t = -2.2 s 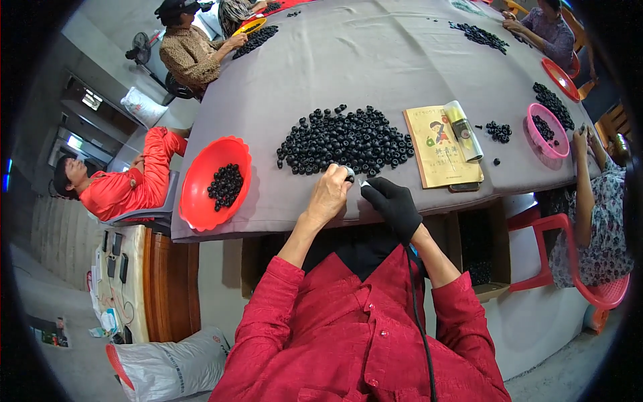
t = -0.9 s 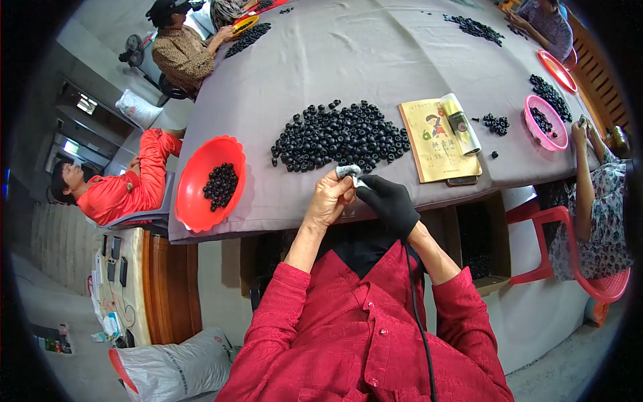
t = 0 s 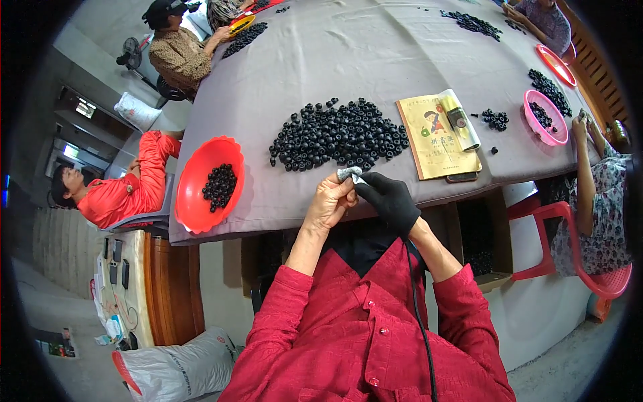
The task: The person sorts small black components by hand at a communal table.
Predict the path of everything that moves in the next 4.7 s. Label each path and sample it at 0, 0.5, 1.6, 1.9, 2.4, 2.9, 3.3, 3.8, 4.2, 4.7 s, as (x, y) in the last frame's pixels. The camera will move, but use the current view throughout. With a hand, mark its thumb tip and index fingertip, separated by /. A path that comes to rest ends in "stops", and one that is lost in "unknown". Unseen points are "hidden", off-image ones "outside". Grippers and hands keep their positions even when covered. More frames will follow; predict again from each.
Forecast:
small black ring component: (352, 176) (351, 176) (350, 178) (351, 177) (352, 178) (292, 181) hidden hidden hidden hidden
left hand: (351, 177)/(356, 175) (348, 177)/(354, 176) (350, 177)/(357, 176) (351, 177)/(357, 176) (350, 177)/(356, 175) (291, 183)/(292, 175) (262, 184)/(258, 169) outside outside outside

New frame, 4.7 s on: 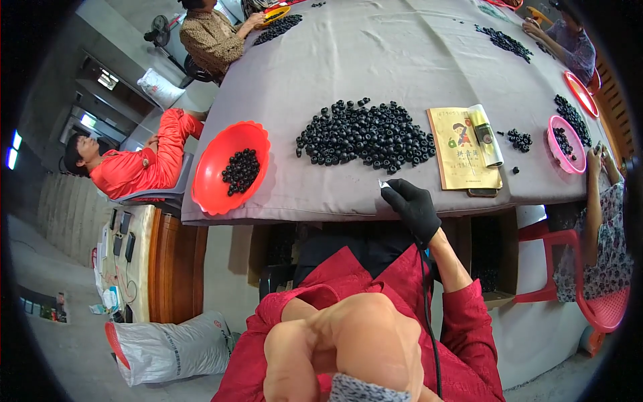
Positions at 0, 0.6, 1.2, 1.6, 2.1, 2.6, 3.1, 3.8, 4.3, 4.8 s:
small metal trimming blade: (384, 185) (401, 169) (401, 170) (399, 173) (396, 173) (402, 170) (401, 172) (383, 185) stops
small black ring component: hidden hidden (380, 164) (379, 167) (378, 172) (390, 180) (390, 179) (377, 179) stops
left hand: outside (363, 164)/(364, 160) (381, 171)/(379, 159) (376, 174)/(371, 167) (378, 176)/(375, 170) (393, 185)/(394, 176) (386, 181)/(389, 175) (376, 179)/(383, 176) stops
right hand: (387, 192)/(386, 187) (404, 173)/(397, 177) (402, 175)/(397, 176) (400, 178)/(395, 178) (398, 179)/(394, 178) (398, 178)/(398, 172) (398, 180)/(398, 172) (386, 194)/(385, 182) stops

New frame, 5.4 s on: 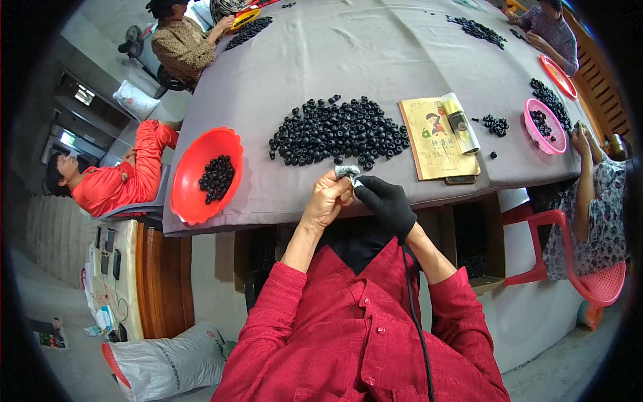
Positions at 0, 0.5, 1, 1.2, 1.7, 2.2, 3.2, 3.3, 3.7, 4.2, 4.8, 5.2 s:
small metal trimming blade: (357, 183) (356, 183) (356, 182) (356, 183) (355, 182) (356, 184) (371, 178) (371, 177) (373, 179) (371, 181) stops
small black ring component: (351, 177) (350, 177) (350, 177) (350, 177) (349, 178) (349, 179) (354, 184) (354, 184) (359, 187) (231, 164) hidden hidden
left hand: (348, 177)/(355, 173) (347, 178)/(353, 173) (347, 178)/(354, 175) (347, 177)/(354, 175) (348, 178)/(354, 176) (346, 178)/(353, 173) (360, 190)/(363, 190) (359, 189)/(363, 189) (357, 188)/(360, 190) (233, 163)/(232, 153) (325, 168)/(315, 155) (326, 162)/(319, 155)

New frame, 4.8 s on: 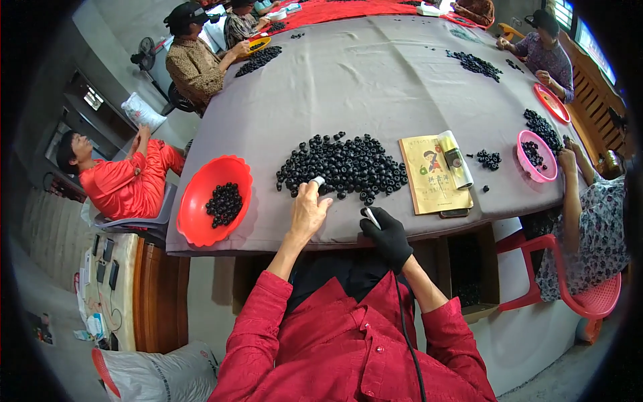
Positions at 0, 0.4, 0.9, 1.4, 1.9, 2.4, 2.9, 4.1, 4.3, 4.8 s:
small metal trimming blade: (372, 218) (373, 218) (373, 216) (379, 214) (380, 215) (385, 213) (367, 218) (361, 218) stops
small black ring component: hidden (330, 194) (358, 209) (367, 212) (365, 219) (364, 214) (354, 207) (356, 213) stops
left hand: (330, 201)/(320, 188) (331, 195)/(325, 189) (357, 211)/(362, 207) (362, 214)/(366, 208) (367, 222)/(370, 219) (362, 215)/(367, 211) (352, 208)/(356, 206) (354, 213)/(359, 211) stops

